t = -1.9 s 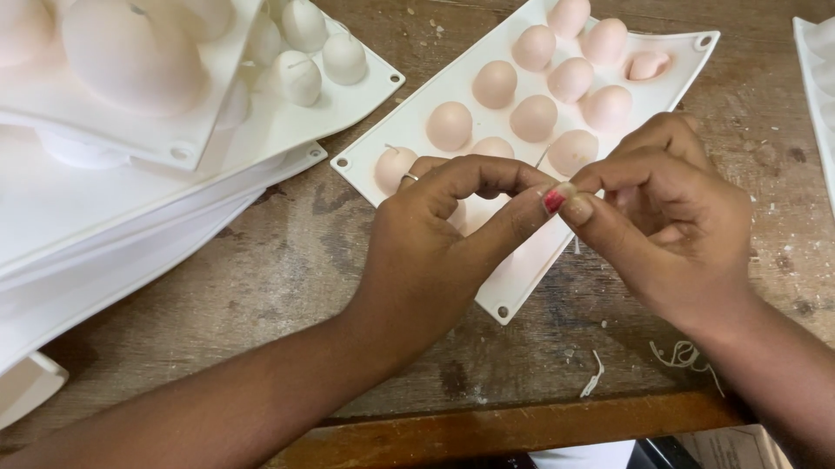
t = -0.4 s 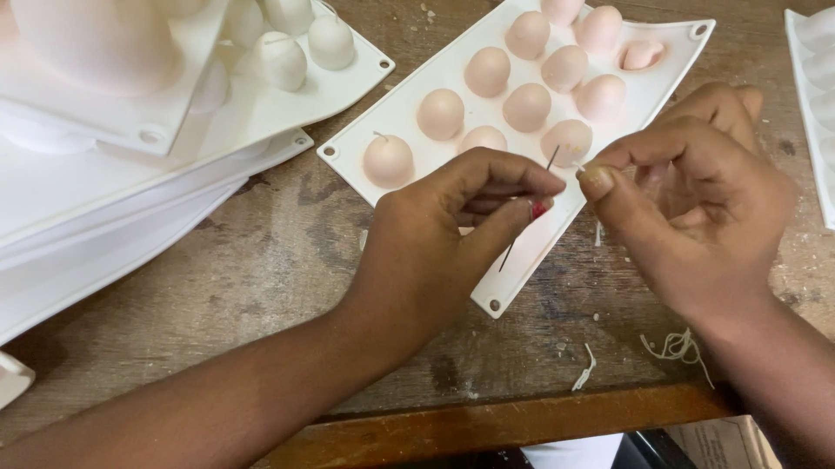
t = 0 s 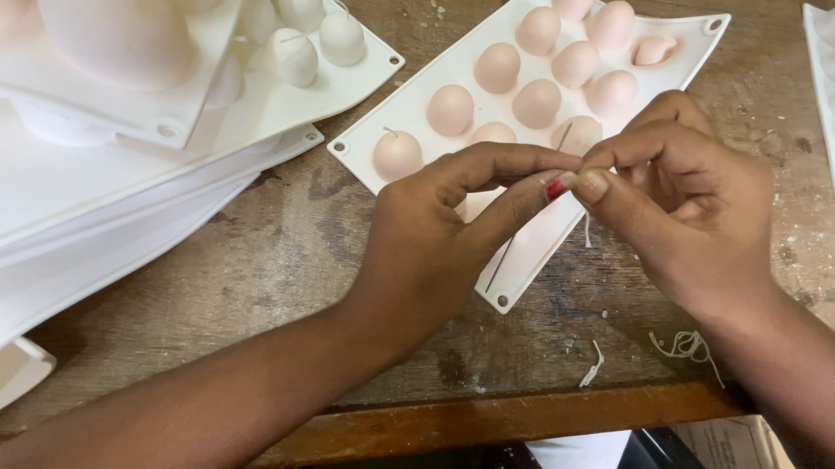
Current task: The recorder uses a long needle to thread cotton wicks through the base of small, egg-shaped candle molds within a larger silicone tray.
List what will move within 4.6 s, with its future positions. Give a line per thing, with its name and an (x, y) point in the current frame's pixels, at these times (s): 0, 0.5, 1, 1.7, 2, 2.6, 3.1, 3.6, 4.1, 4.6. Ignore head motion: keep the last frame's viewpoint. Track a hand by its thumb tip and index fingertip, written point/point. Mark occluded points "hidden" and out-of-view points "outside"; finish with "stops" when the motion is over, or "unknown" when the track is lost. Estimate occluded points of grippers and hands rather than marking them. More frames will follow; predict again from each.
long metal needle: (530, 208) (536, 200) (540, 194) (543, 206) (541, 207) (555, 201) (552, 211) (556, 220) (511, 245) (621, 170)
short white cotton wick: (584, 211) (585, 213) (586, 216) (606, 193) (597, 192) (589, 175) (577, 199) (573, 221) (519, 189) (620, 181)
left hand: (553, 198)/(566, 170) (557, 200)/(556, 180) (554, 201)/(554, 181) (539, 201)/(523, 187) (541, 203)/(525, 197) (548, 210)/(531, 204) (555, 225)/(534, 214) (548, 235)/(535, 219) (516, 197)/(506, 183) (442, 105)/(437, 68)
right hand: (586, 178)/(592, 182) (585, 185)/(590, 185) (586, 188)/(595, 187) (624, 174)/(640, 178) (613, 178)/(636, 179) (601, 168)/(615, 156) (619, 143)/(620, 150) (586, 175)/(585, 164) (547, 280)/(522, 267) (636, 169)/(638, 150)

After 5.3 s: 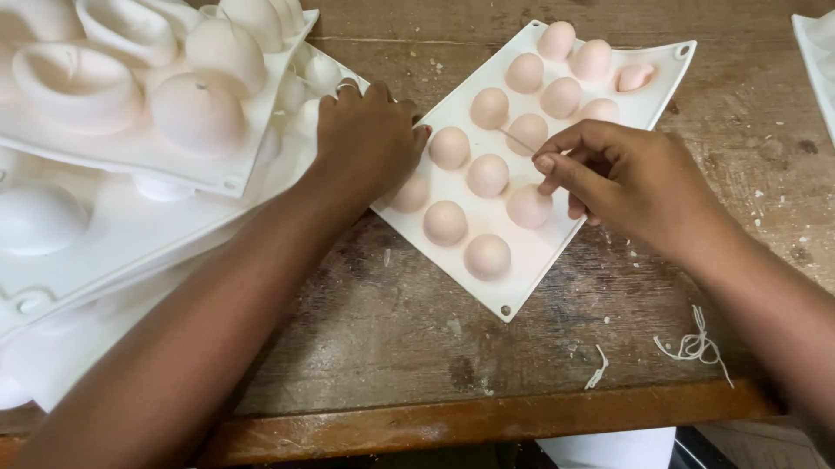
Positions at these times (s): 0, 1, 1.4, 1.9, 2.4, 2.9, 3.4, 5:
white silicone tray with small pink egg molds: (524, 146) (532, 120) (531, 113) (533, 112) (533, 107) (544, 105) (561, 97) (573, 106)
long metal needle: (532, 151) (544, 132) (540, 111) (520, 146) (513, 152) (503, 151) (487, 143) hidden
left hand: (422, 129)/(402, 117) (384, 21)/(445, 70) (440, 109)/(424, 75) (438, 110)/(428, 74) (470, 136)/(443, 72) (472, 135)/(472, 72) (486, 124)/(491, 84) (532, 179)/(524, 180)
right hand: (547, 172)/(548, 168) (534, 137)/(535, 132) (558, 123)/(567, 108) (536, 156)/(543, 150) (526, 162)/(532, 154) (513, 159)/(520, 153) (494, 148)/(498, 153) outside

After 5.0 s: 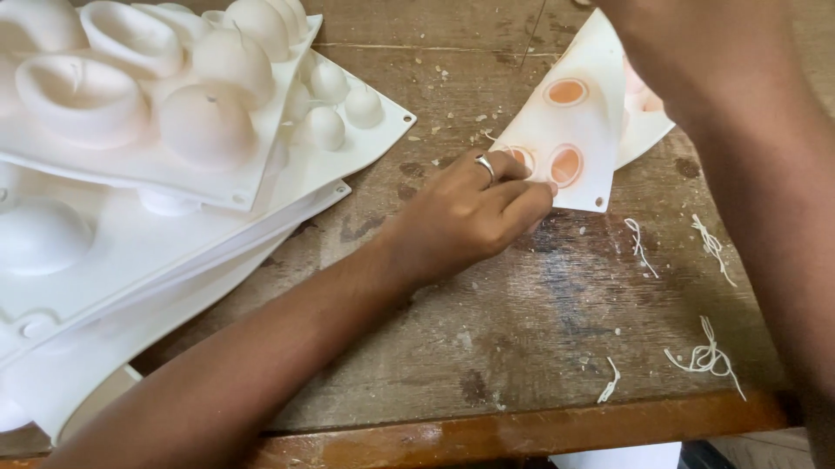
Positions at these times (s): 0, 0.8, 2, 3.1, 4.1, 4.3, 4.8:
white silicone tray with small pink egg molds: (581, 117) (533, 120) (508, 135) stops
long metal needle: hidden (570, 88) (563, 135) (574, 202) (604, 248) (586, 247) (592, 211)
looped white cotton wick: (639, 248) (639, 248) (517, 272) (682, 168) stops
small tangle of white cotton wicks: (711, 246) (711, 246) (711, 246) (692, 214) (638, 250) (623, 239) (596, 294)
left hand: (540, 193)/(533, 195) (422, 137)/(424, 73) (549, 153)/(563, 133) (575, 216)/(588, 208) (630, 246)/(613, 240) (598, 235)/(590, 235) (618, 253)/(598, 236)
right hand: outside/(632, 1) (648, 86)/(630, 83) (538, 281)/(542, 269) (723, 231)/(710, 216) (682, 246)/(653, 235) (693, 240)/(657, 215) (705, 225)/(681, 213)

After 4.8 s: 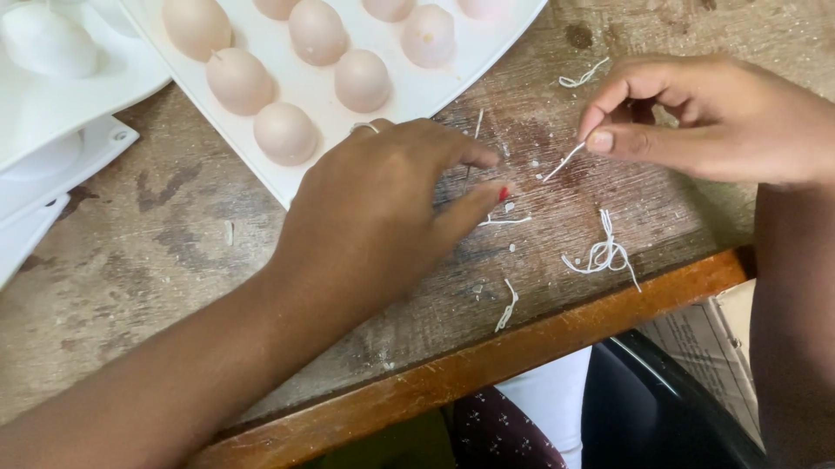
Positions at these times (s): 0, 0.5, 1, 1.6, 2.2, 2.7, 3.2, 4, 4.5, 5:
white silicone tray with small pink egg molds: (326, 52) (326, 52) (326, 52) (326, 52) (326, 52) (326, 52) (326, 52) (326, 52) (346, 27) (397, 1)
long metal needle: (472, 146) (502, 134) (413, 100) (333, 139) (364, 162) (365, 166) (384, 159) (374, 188) (427, 48) (317, 130)
short white cotton wick: (566, 159) (547, 159) (473, 159) (440, 115) (430, 139) (428, 140) (407, 156) (353, 95) (401, 126) hidden
left hand: (506, 202)/(483, 179) (525, 177)/(503, 163) (446, 149)/(412, 129) (327, 117)/(309, 55) (358, 155)/(358, 121) (362, 160)/(364, 129) (380, 176)/(378, 144) (319, 126)/(336, 123) (189, 119)/(152, 151) (246, 116)/(206, 37)
right hand: (606, 149)/(581, 137) (587, 164)/(562, 152) (478, 156)/(461, 131) (438, 97)/(459, 96) (434, 113)/(478, 120) (433, 111)/(470, 116) (418, 107)/(437, 99) (400, 208)/(393, 193) (444, 37)/outside (324, 136)/(316, 114)

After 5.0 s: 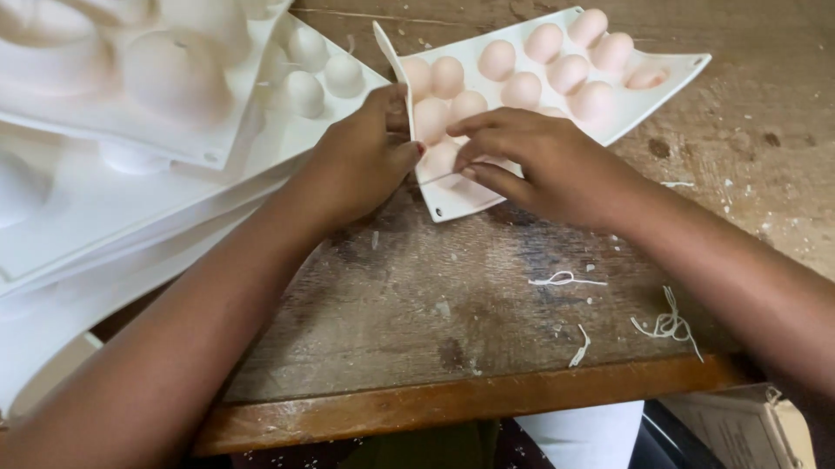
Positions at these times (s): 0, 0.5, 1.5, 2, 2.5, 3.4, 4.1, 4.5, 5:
white silicone tray with small pink egg molds: (528, 98) (510, 87) (497, 87) (496, 89) (515, 93) (523, 142) (513, 91) (452, 134) (452, 134)
long metal needle: (463, 171) (483, 111) (451, 141) (457, 145) (429, 155) (426, 95) (515, 122) (563, 137) (496, 132)
left hand: (417, 157)/(400, 108) (404, 122)/(388, 80) (414, 138)/(386, 72) (428, 138)/(410, 78) (439, 150)/(447, 135) (449, 154)/(461, 134) (420, 129)/(405, 90) (452, 170)/(446, 101) (483, 120)/(484, 108)
right hand: (468, 174)/(463, 161) (504, 129)/(505, 121) (472, 153)/(473, 140) (467, 155)/(477, 145) (521, 75)/(528, 60) (416, 72)/(431, 59) outside/(732, 7) (629, 101)/(629, 108) (583, 285)/(554, 267)

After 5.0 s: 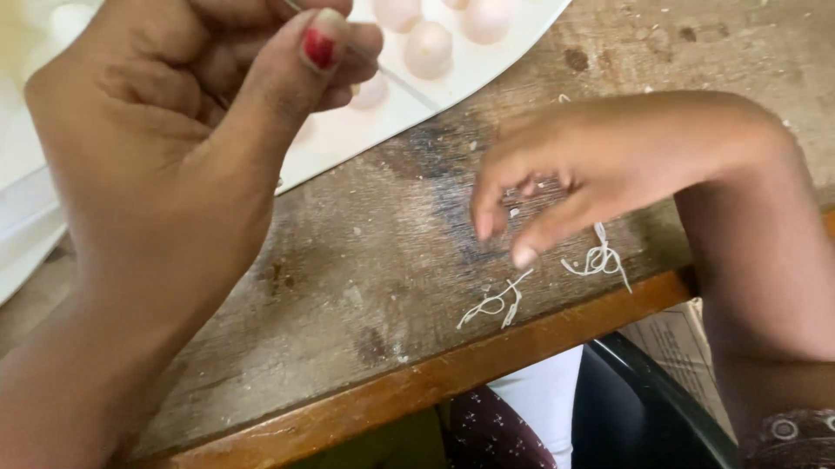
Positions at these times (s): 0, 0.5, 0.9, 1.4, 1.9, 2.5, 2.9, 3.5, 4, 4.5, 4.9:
long metal needle: (359, 55) (365, 124) (399, 125) (424, 162) (450, 196) (442, 177) (473, 143) (485, 123) (494, 106) (487, 70) (498, 69)
small tangle of white cotton wicks: (492, 302) (480, 296) (485, 276) (479, 270) (474, 214) (508, 149) (512, 169) (506, 157) (503, 183) stops
short white cotton wick: hidden hidden hidden hidden hidden hidden hidden (526, 107) (518, 101) (500, 103) (491, 101)
left hand: (332, 35)/(332, 16) (375, 124)/(388, 74) (388, 140)/(399, 131) (414, 180)/(425, 167) (474, 238)/(460, 205) (457, 222)/(444, 193) (500, 197)/(475, 150) (502, 201)/(490, 162) (524, 155)/(499, 111) (486, 124)/(477, 107) (515, 136)/(498, 94)
right hand: (512, 243)/(480, 224) (489, 282)/(479, 272) (538, 184)/(520, 177) (510, 260)/(510, 246) (523, 208)/(495, 186) (574, 121)/(562, 105) (569, 126)/(558, 117) (567, 75)/(562, 62) (556, 105)/(534, 87) (546, 116)/(530, 94) (545, 123)/(522, 104)

